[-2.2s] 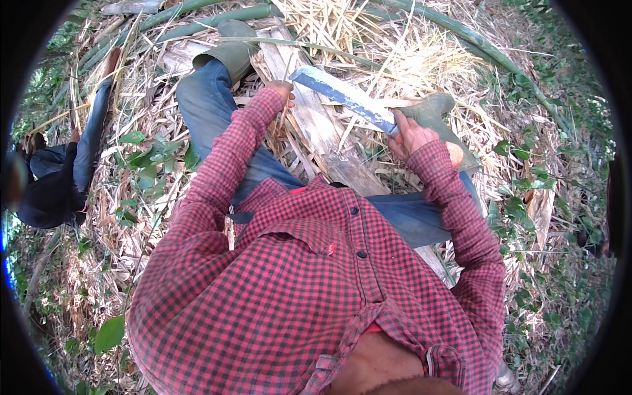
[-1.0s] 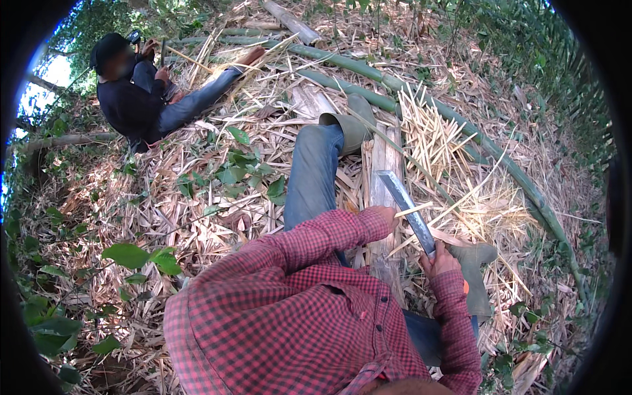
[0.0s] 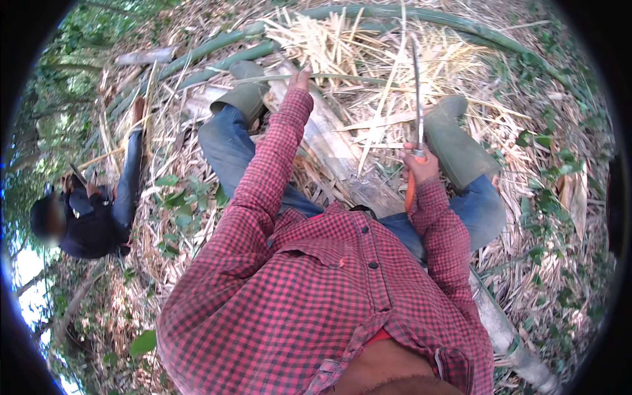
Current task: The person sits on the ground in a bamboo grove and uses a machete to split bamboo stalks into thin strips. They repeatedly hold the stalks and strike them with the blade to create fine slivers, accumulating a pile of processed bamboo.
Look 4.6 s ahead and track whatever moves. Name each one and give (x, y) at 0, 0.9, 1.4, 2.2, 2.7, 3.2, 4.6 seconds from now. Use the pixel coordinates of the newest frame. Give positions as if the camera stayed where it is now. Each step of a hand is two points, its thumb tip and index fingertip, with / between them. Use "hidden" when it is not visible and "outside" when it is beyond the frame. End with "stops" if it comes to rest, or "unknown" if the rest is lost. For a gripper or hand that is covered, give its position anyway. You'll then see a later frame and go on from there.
machete with orange handle: (419, 114) (411, 124) (422, 117) (459, 118) (454, 106) (434, 7) (437, 13)
long green bamboo strip: (328, 76) (319, 85) (307, 66) outside (390, 8) (398, 19) (404, 22)
left hand: (304, 67)/(299, 72) (237, 87)/(240, 81) (212, 63)/(210, 58) unknown
right hand: (402, 154)/(406, 148) (398, 167)/(401, 158) (402, 153)/(406, 147) (425, 140)/(429, 136) (422, 143)/(430, 132) (439, 67)/(440, 57) (440, 61)/(440, 60)

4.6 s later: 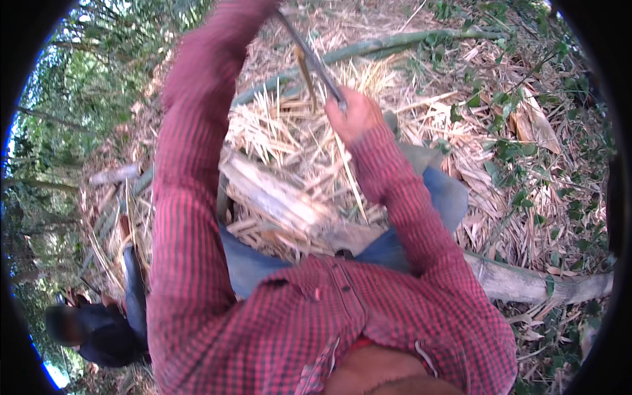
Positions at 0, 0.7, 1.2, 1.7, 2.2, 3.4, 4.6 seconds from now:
machete with orange handle: (314, 61) (317, 99) (317, 70) (310, 89) (335, 74) (305, 173) (334, 152)
long green bamboo strip: (306, 77) (304, 78) (301, 56) (296, 89) (312, 95) (234, 175) (225, 216)
thin long bamboo sliver: hidden hidden hidden hidden hidden (242, 166) (232, 189)
left hand: outside (302, 48)/(300, 41) (292, 19)/(290, 15) (273, 6)/(274, 9) (285, 4)/(285, 5) (128, 202)/(144, 196) (142, 257)/(147, 252)
right hand: (332, 100)/(336, 97) (343, 111)/(350, 108) (327, 91)/(328, 70) (326, 116)/(326, 101) (360, 92)/(359, 80) (313, 197)/(317, 188) (342, 196)/(341, 178)

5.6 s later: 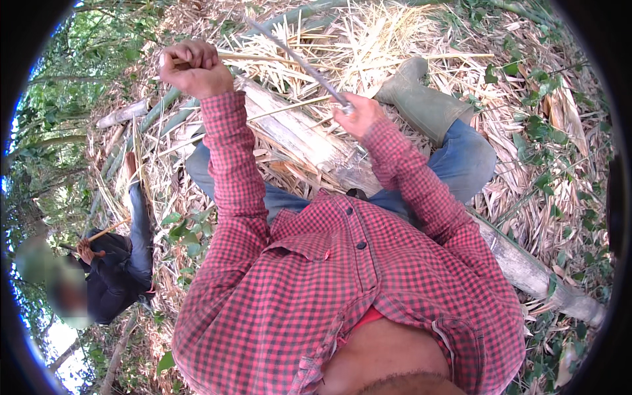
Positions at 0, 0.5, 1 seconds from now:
machete with orange handle: (311, 72) (280, 78) (357, 97)
long green bamboo strip: (242, 57) (245, 57) (256, 48)
left hand: (163, 58)/(184, 61) (173, 56)/(195, 63) (159, 40)/(187, 46)
right hand: (333, 113)/(335, 101) (321, 114)/(322, 103) (360, 111)/(365, 105)

